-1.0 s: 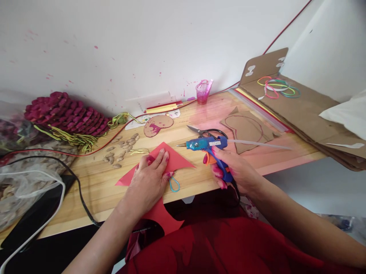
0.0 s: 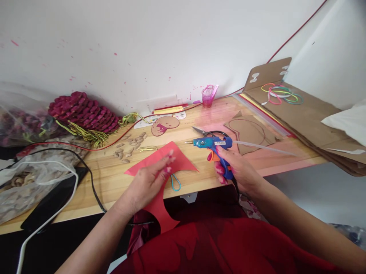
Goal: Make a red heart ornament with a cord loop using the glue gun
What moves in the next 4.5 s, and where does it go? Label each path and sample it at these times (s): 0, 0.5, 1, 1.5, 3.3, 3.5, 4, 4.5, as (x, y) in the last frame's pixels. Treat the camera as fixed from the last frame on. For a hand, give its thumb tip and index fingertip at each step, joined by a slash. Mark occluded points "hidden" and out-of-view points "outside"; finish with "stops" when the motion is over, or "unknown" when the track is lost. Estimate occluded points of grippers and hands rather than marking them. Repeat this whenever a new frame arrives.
blue hot glue gun: (215, 144) (187, 139) (168, 138) (169, 136) (195, 136) (195, 138) (193, 139) (189, 141)
left hand: (170, 171)/(176, 155) (173, 167)/(176, 153) (169, 172)/(179, 158) (173, 189)/(190, 174) (171, 162)/(180, 154) (172, 160)/(178, 159) (169, 163)/(175, 161) (168, 166)/(175, 161)
right hand: (215, 145)/(213, 158) (189, 140)/(182, 145) (169, 137)/(163, 145) (168, 134)/(165, 143) (199, 137)/(185, 141) (199, 139)/(186, 143) (192, 143)/(198, 154) (188, 146)/(198, 151)

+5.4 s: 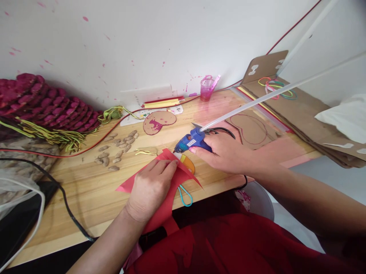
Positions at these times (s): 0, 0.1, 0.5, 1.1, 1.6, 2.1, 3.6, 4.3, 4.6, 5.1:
blue hot glue gun: (193, 141) (193, 141) (194, 141) (193, 141) (197, 142) (201, 143) (214, 152) (219, 159) (216, 162) (221, 161)
right hand: (191, 148)/(204, 152) (192, 148)/(205, 153) (193, 148)/(205, 152) (194, 148)/(206, 152) (198, 149)/(207, 151) (203, 150)/(212, 154) (216, 160)/(226, 166) (221, 168)/(234, 173) (220, 170)/(230, 174) (225, 170)/(239, 178)

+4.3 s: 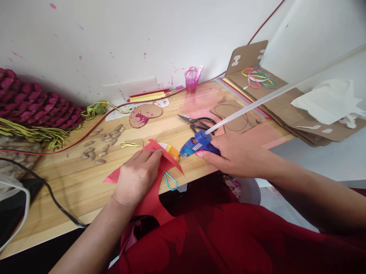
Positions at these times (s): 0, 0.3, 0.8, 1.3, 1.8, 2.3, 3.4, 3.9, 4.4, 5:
blue hot glue gun: (198, 144) (196, 147) (199, 145) (210, 130) (210, 130) (226, 128) (242, 114) (238, 116) stops
red paper with cardboard heart and cord loop: (152, 173) (151, 173) (152, 170) (154, 166) (156, 166) (152, 170) (152, 167) (149, 169) (147, 168) (150, 169)
left hand: (157, 158)/(161, 154) (158, 158)/(161, 156) (158, 158)/(159, 150) (168, 164)/(166, 146) (176, 173)/(182, 154) (167, 166)/(173, 149) (170, 162)/(174, 145) (152, 173)/(155, 157) (147, 179)/(147, 159) (147, 180)/(145, 159)
right hand: (200, 151)/(213, 157) (199, 154)/(210, 157) (203, 153)/(217, 160) (213, 130)/(209, 146) (214, 130)/(208, 145) (226, 133)/(224, 139) (235, 118)/(240, 123) (176, 152)/(172, 148) (124, 177)/(140, 140) (149, 177)/(163, 140)

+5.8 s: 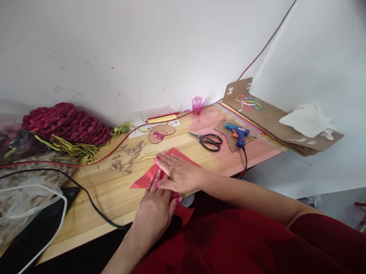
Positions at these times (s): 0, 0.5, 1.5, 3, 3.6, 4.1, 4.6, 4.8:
red paper with cardboard heart and cord loop: (167, 177) (168, 175) (167, 179) (170, 179) (169, 176) (169, 177) (169, 130) (174, 119)
left hand: (176, 195)/(174, 179) (170, 198)/(167, 177) (162, 204)/(166, 189) (174, 207)/(152, 178) (164, 173)/(158, 161) (164, 161)/(158, 165) (159, 154)/(169, 147) (122, 126)/(132, 127)
right hand: (155, 186)/(156, 158) (174, 188)/(180, 156) (177, 193)/(186, 159) (155, 211)/(151, 178) (182, 175)/(189, 149) (187, 166)/(191, 145) (196, 127)/(184, 129) (191, 123)/(187, 122)

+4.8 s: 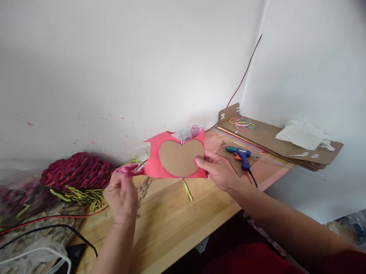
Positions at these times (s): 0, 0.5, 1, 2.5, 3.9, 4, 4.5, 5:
red paper with cardboard heart and cord loop: (178, 158) (160, 166) (158, 165) (142, 164) stops
black scissors: (214, 166) (214, 166) (214, 166) (205, 166) (180, 159) (180, 160) (171, 174) (174, 169)
left hand: (132, 170)/(140, 168) (157, 177)/(155, 174) (148, 172)/(148, 171) (142, 170)/(141, 165) (141, 170)/(134, 163) (141, 170)/(134, 163) stops
right hand: (194, 160)/(189, 157) (172, 164)/(172, 161) (174, 160)/(174, 160) (210, 169)/(211, 170) (167, 164)/(174, 166) (166, 166)/(172, 165) (164, 183)/(174, 180) (162, 174)/(175, 177)

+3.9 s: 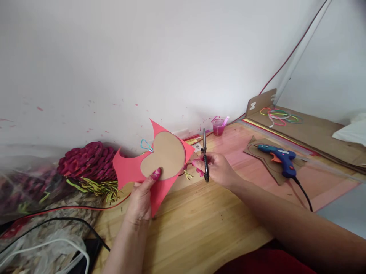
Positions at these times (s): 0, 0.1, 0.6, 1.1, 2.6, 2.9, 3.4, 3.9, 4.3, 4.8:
black scissors: (205, 158) (205, 159) (193, 176) (199, 171) (197, 177) (197, 177) (196, 175) (199, 171) stops
left hand: (159, 169)/(150, 158) (158, 169)/(150, 159) (158, 169)/(150, 161) (159, 170)/(152, 161) (168, 174)/(161, 165) (167, 173)/(161, 166) (165, 173)/(160, 167) (167, 172)/(163, 168) (168, 171)/(163, 166) (165, 170)/(162, 166)
right hand: (190, 164)/(196, 165) (189, 167)/(194, 164) (185, 187)/(196, 183) (185, 178)/(198, 181) (183, 178)/(193, 185) (183, 177)/(195, 186) (184, 177)/(198, 183) (186, 173)/(200, 180) (188, 170)/(202, 179) (188, 171)/(205, 179)

